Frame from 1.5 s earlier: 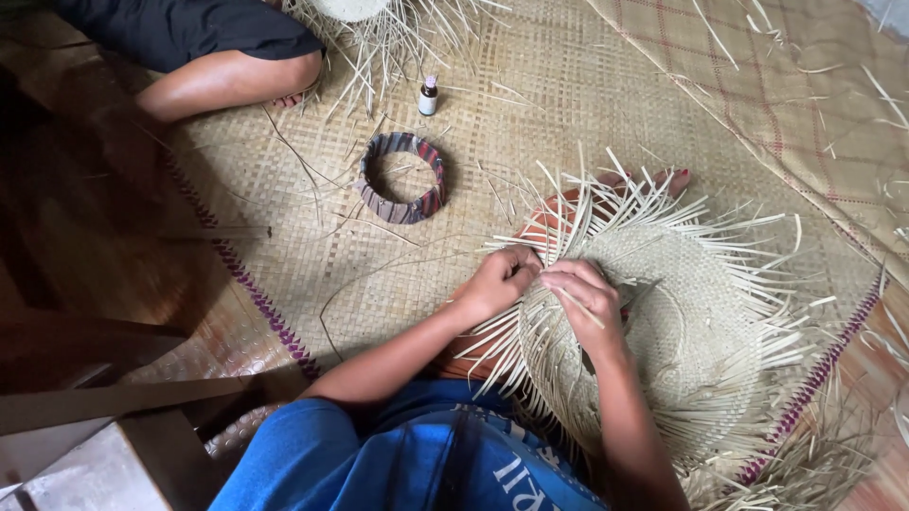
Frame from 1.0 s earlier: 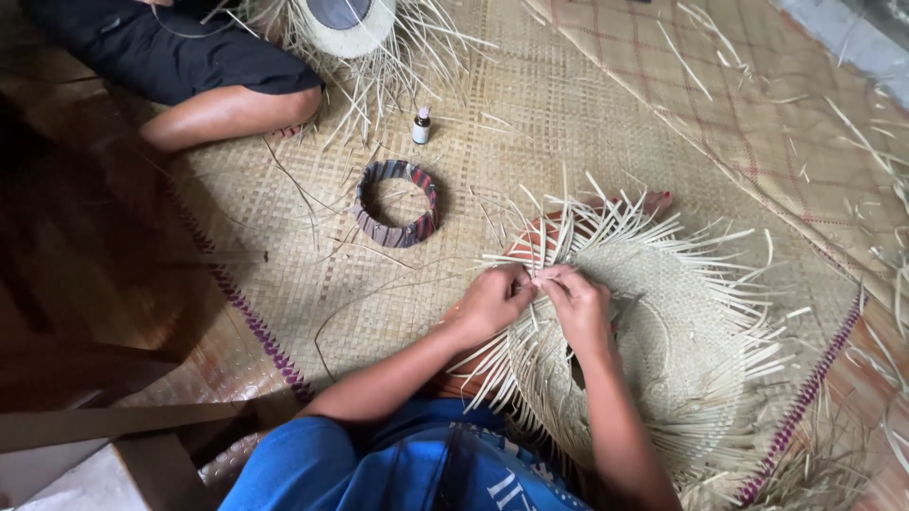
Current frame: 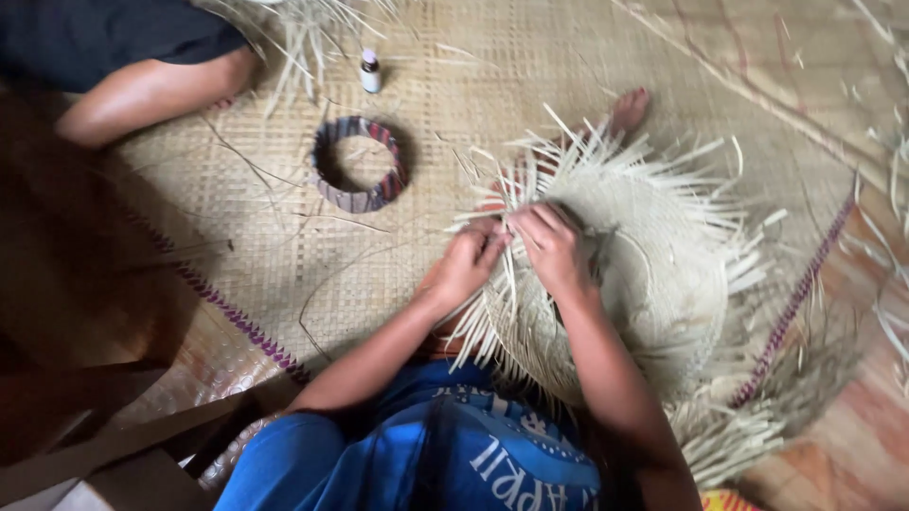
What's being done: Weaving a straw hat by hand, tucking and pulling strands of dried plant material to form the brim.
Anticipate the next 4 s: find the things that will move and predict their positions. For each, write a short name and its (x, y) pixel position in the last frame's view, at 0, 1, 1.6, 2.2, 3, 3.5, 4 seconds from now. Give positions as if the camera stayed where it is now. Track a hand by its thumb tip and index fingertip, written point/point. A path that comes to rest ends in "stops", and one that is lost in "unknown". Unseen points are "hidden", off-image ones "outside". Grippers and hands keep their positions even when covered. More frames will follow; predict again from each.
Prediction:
left hand: (507, 242)/(499, 251) (509, 235)/(505, 243) (505, 238)/(509, 233) (491, 199)/(487, 214) (495, 238)/(496, 238) (496, 238)/(489, 239) (502, 236)/(502, 236)
right hand: (511, 218)/(507, 226) (520, 252)/(511, 256) (518, 231)/(510, 224) (509, 242)/(504, 221) (509, 233)/(505, 239) (508, 251)/(506, 249) (516, 240)/(511, 237)

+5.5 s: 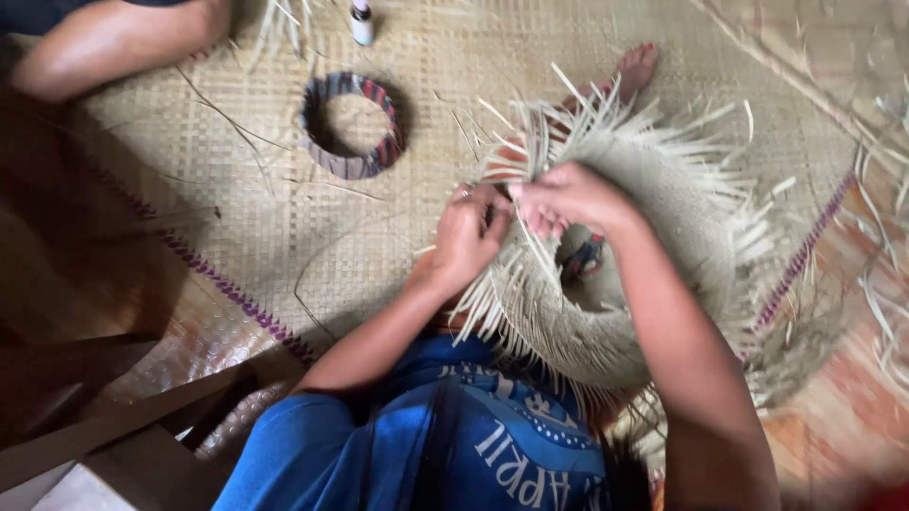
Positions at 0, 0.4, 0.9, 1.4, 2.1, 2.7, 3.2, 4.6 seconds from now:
right hand: (516, 187)/(528, 214) (528, 205)/(524, 204) (538, 210)/(533, 207) (524, 215)/(523, 213) (525, 215)/(532, 208) (520, 227)/(517, 214) (519, 212)/(524, 210) (519, 214)/(519, 200)

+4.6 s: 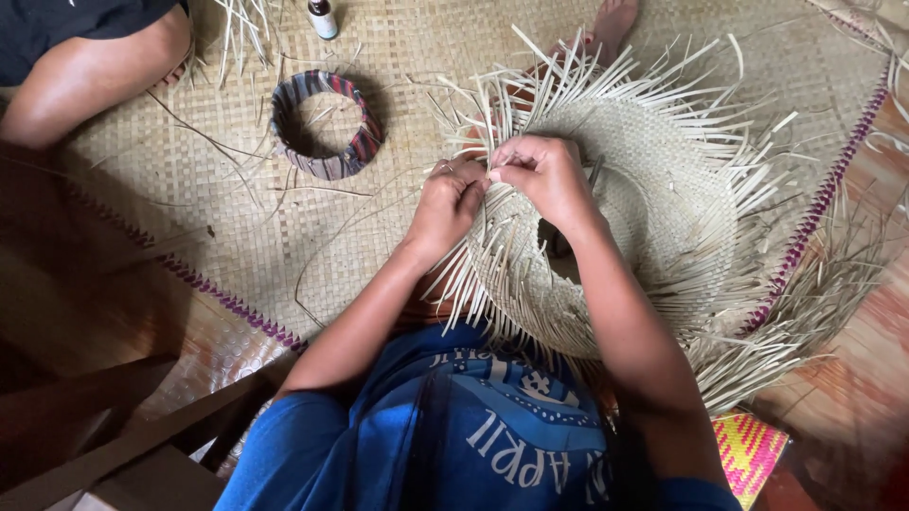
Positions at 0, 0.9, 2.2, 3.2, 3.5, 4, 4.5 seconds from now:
left hand: (486, 183)/(489, 192) (485, 188)/(482, 191) (486, 188)/(485, 183) (453, 129)/(446, 147) (403, 150)/(427, 108) (468, 175)/(465, 177) (460, 183)/(466, 189)
right hand: (495, 179)/(492, 164) (489, 153)/(493, 164) (498, 177)/(492, 167) (483, 185)/(477, 162) (536, 141)/(526, 125) (480, 173)/(480, 199) (477, 197)/(473, 196)

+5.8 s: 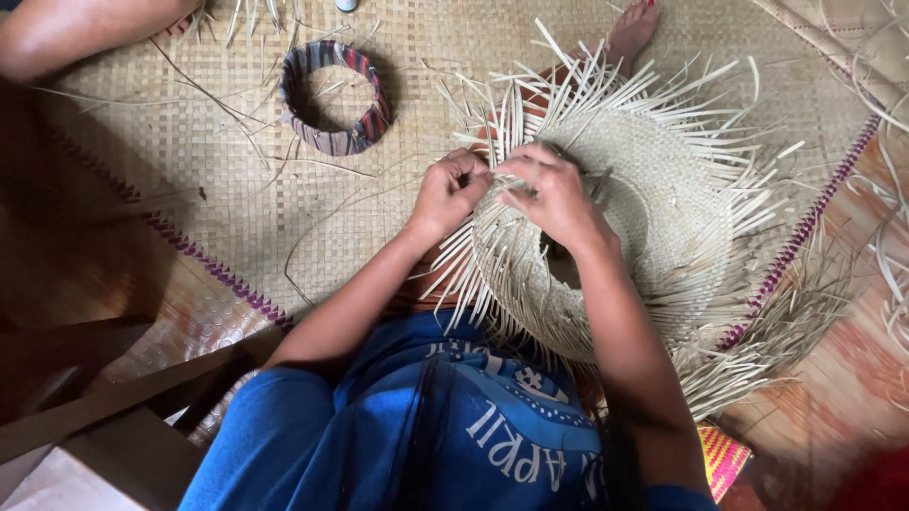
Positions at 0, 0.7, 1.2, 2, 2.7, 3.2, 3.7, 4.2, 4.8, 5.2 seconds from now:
left hand: (488, 181)/(488, 184) (484, 178)/(490, 183) (492, 185)/(490, 185) (495, 177)/(494, 183) (502, 179)/(497, 183) (495, 174)/(494, 189) (500, 181)/(498, 176) (503, 183)/(505, 174) (498, 160)/(492, 146) (456, 134)/(474, 131)
right hand: (504, 193)/(501, 173) (500, 184)/(490, 187) (497, 158)/(494, 156) (501, 160)/(498, 164) (504, 148)/(505, 154) (506, 169)/(503, 176) (508, 173)/(508, 160) (505, 167)/(515, 164) (506, 165)/(503, 161) (453, 201)/(440, 184)

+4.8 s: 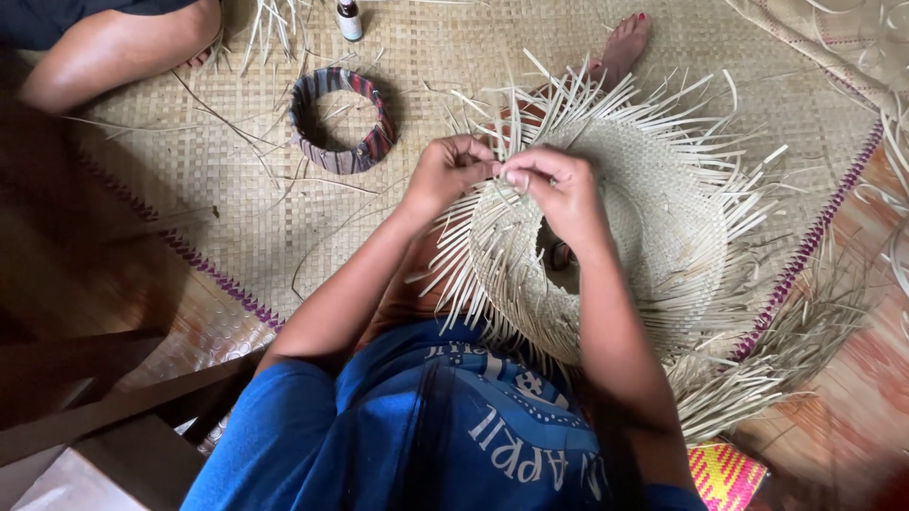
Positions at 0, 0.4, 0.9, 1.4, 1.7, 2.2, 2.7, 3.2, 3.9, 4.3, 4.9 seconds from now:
left hand: (497, 172)/(492, 159) (456, 146)/(473, 143) (487, 181)/(475, 152) (483, 176)/(476, 155) (491, 182)/(478, 167) (483, 191)/(488, 193) (492, 197)/(495, 191) (493, 201)/(496, 202) (490, 199)/(493, 202) (487, 193)/(491, 199) (480, 192)/(489, 194)
right hand: (504, 175)/(500, 172) (455, 211)/(442, 195) (447, 245)/(451, 247) (443, 273)/(438, 257) (515, 219)/(500, 212) (509, 163)/(494, 157) (507, 196)/(502, 192) (510, 188)/(508, 188) (563, 173)/(558, 154) (499, 192)/(500, 186) (500, 200)/(491, 199)

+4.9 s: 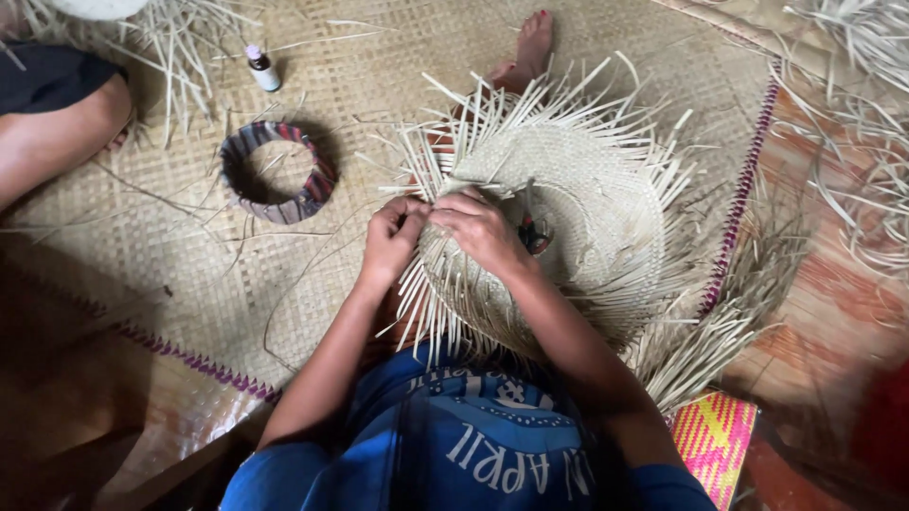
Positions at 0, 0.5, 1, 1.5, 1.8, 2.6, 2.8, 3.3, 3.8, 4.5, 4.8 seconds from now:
left hand: (419, 216)/(429, 216) (425, 215)/(428, 219) (433, 218)/(429, 216) (422, 208)/(428, 221) (431, 210)/(430, 222) (433, 213)/(430, 218) (431, 211)/(429, 218) (422, 208)/(425, 226) (425, 206)/(425, 205) (420, 199)/(415, 197) (430, 206)/(427, 200)
right hand: (441, 219)/(432, 220) (427, 193)/(424, 186) (433, 199)/(429, 194) (441, 222)/(434, 228) (434, 184)/(430, 190) (433, 205)/(430, 191) (434, 207)/(434, 202) (433, 211)/(437, 214) (439, 213)/(430, 210) (428, 206)/(424, 197) (430, 209)/(425, 195)

